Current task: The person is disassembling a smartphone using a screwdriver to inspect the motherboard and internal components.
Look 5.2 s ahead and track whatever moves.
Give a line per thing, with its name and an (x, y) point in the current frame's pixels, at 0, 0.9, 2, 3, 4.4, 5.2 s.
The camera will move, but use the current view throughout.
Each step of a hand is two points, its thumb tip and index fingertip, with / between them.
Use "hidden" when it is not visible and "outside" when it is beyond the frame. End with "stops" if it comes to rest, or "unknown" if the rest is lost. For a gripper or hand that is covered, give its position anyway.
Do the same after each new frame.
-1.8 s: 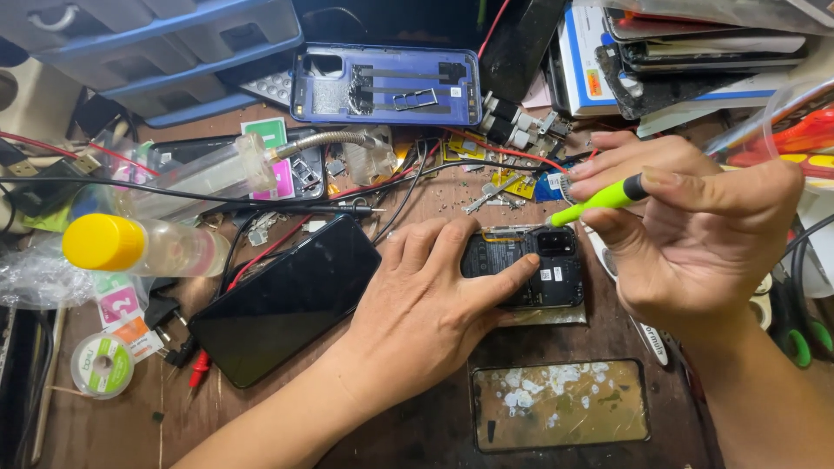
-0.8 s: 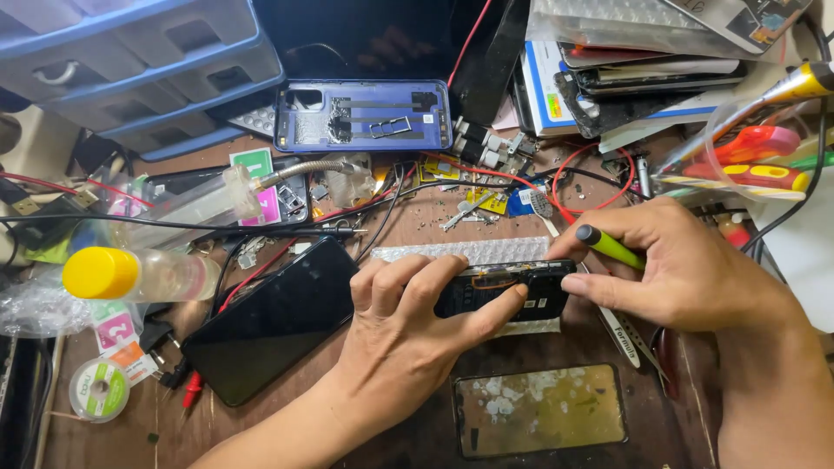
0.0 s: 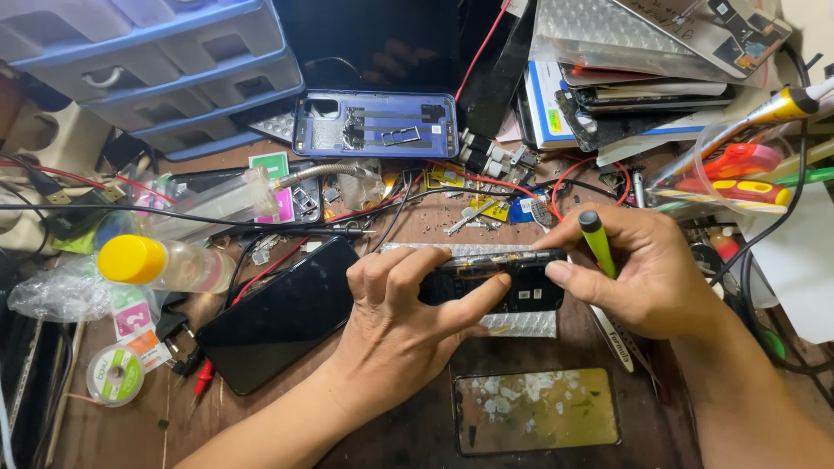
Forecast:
lime green screwdriver with black cap: (599, 248) (569, 229) (581, 234) (611, 228) (553, 217) (533, 217)
black smartphone with exposed internals: (477, 283) (468, 274) (464, 276) (495, 289) (477, 301) (477, 301)
left hand: (487, 314)/(503, 288) (460, 286)/(495, 270) (440, 289)/(496, 273) (498, 336)/(487, 271) (502, 352)/(486, 284) (500, 355)/(486, 283)
right hand: (551, 271)/(541, 258) (531, 240)/(519, 237) (532, 249)/(518, 240) (551, 243)/(539, 243) (518, 219)/(526, 207) (496, 221)/(503, 207)

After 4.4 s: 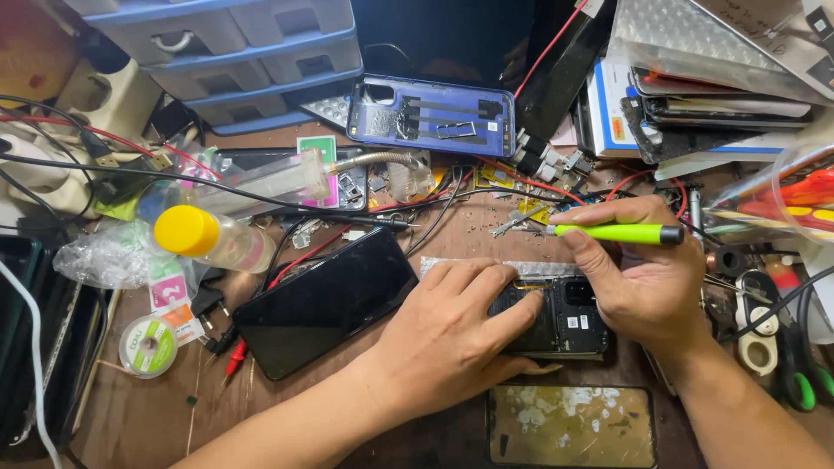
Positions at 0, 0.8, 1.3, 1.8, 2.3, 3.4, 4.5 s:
lime green screwdriver with black cap: (610, 233) (589, 232) (641, 234) (664, 300) (650, 309) (647, 318) (629, 329)
left hand: (540, 367)/(533, 296) (537, 369)/(534, 295) (551, 349)/(528, 285) (529, 306)/(518, 280) (529, 302)/(520, 290) (525, 298)/(512, 302) (518, 296)/(514, 304)
right hand: (571, 231)/(580, 220) (547, 232)/(558, 218) (594, 229)/(621, 214) (627, 300)/(668, 277) (614, 312)/(650, 289) (595, 314)/(700, 294) (579, 326)/(693, 291)

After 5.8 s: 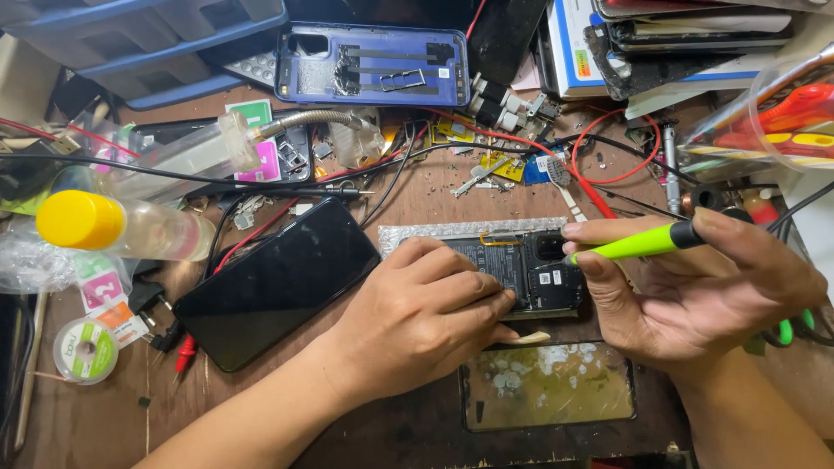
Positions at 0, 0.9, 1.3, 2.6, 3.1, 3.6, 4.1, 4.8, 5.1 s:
lime green screwdriver with black cap: (635, 245) (593, 258) (605, 253) (607, 252) (600, 246) (608, 225) (619, 246) (601, 243) (607, 224)
left hand: (523, 328)/(512, 299) (521, 327)/(514, 298) (517, 330)/(510, 299) (507, 321)/(515, 283) (509, 326)/(515, 289) stops
right hand: (594, 253)/(717, 213) (584, 270)/(646, 240) (581, 269)/(670, 230) (599, 277)/(667, 236) (612, 259)/(668, 223) (611, 255)/(688, 200) (600, 267)/(677, 226) (573, 258)/(648, 221) (580, 246)/(657, 193)

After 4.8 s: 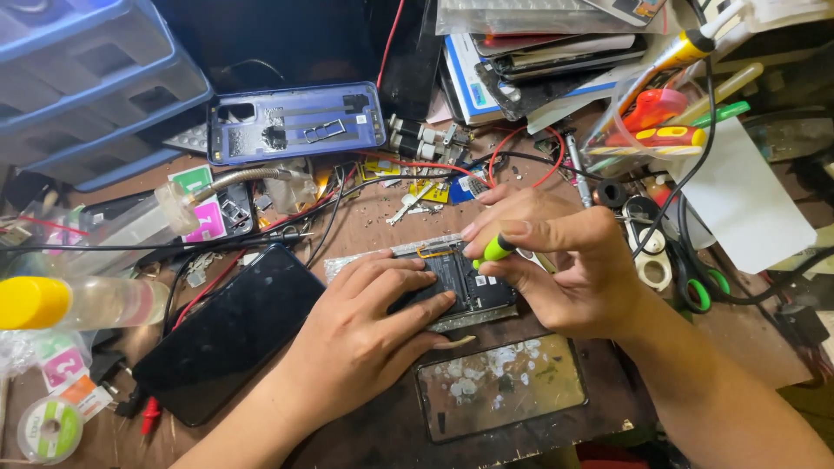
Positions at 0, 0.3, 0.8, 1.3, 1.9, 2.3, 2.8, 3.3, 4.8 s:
lime green screwdriver with black cap: (494, 250) (508, 231) (490, 189) (453, 201) (449, 204) (474, 206) (512, 232) (494, 240) (489, 260)
left hand: (451, 334)/(451, 298) (448, 336)/(449, 297) (445, 337)/(445, 298) (440, 330)/(442, 301) (439, 330)/(442, 299) (430, 329)/(423, 288) (396, 270)/(380, 244) (395, 272)/(386, 260) (397, 271)/(384, 279)
right hand: (484, 266)/(513, 227) (496, 254)/(535, 201) (471, 197)/(519, 173) (447, 212)/(461, 192) (437, 213)/(451, 194) (463, 215)/(486, 195) (503, 236)/(554, 211) (491, 246)/(532, 212) (485, 269)/(532, 231)

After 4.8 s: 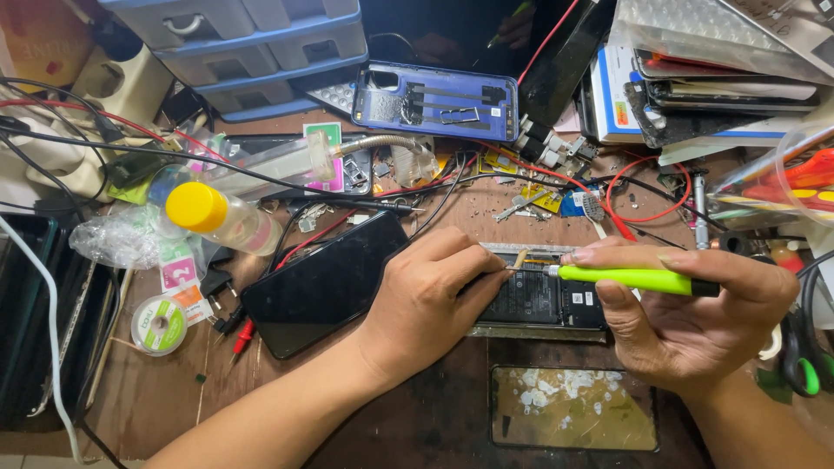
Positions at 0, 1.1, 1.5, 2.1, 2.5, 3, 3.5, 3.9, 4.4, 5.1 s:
lime green screwdriver with black cap: (623, 279) (598, 293) (662, 280) (693, 239) (715, 252) (720, 258) (738, 276) (717, 284) (692, 287) (681, 304)
left hand: (508, 266)/(494, 271) (515, 273)/(489, 289) (537, 292)/(532, 251) (550, 336)/(557, 302) (553, 331)/(557, 301) (549, 332)/(555, 299) (542, 319)/(548, 290) stops
right hand: (609, 287)/(691, 262) (578, 308)/(651, 267) (627, 284)/(753, 252) (664, 252)/(750, 211) (692, 257)/(777, 210) (691, 265)/(784, 221) (711, 277)/(833, 258) (688, 289)/(807, 267) (669, 294)/(758, 256) (657, 316)/(740, 290)

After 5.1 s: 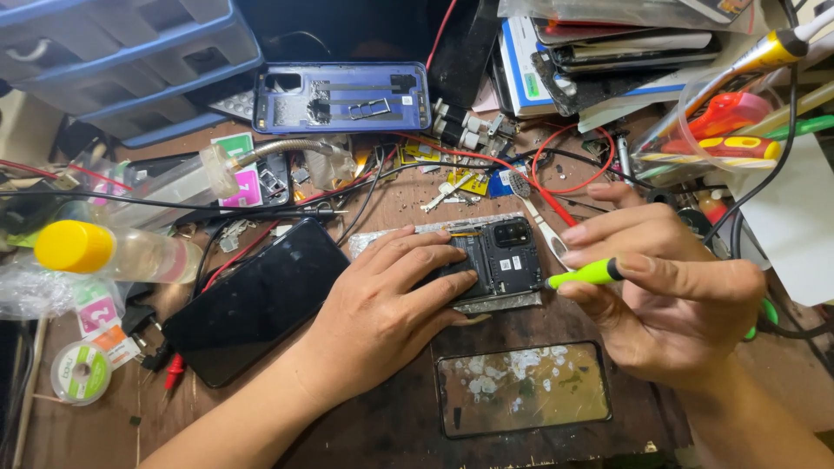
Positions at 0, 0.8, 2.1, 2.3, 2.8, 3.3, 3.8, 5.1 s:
lime green screwdriver with black cap: (584, 275) (597, 273) (588, 272) (585, 279) (582, 269) (588, 279) (580, 270) (488, 172)
right hand: (570, 289)/(627, 255) (608, 292)/(664, 262) (610, 283)/(661, 256) (598, 286)/(655, 262) (606, 284)/(645, 254) (587, 293)/(651, 261) (572, 291)/(619, 241) (480, 176)/(525, 146)

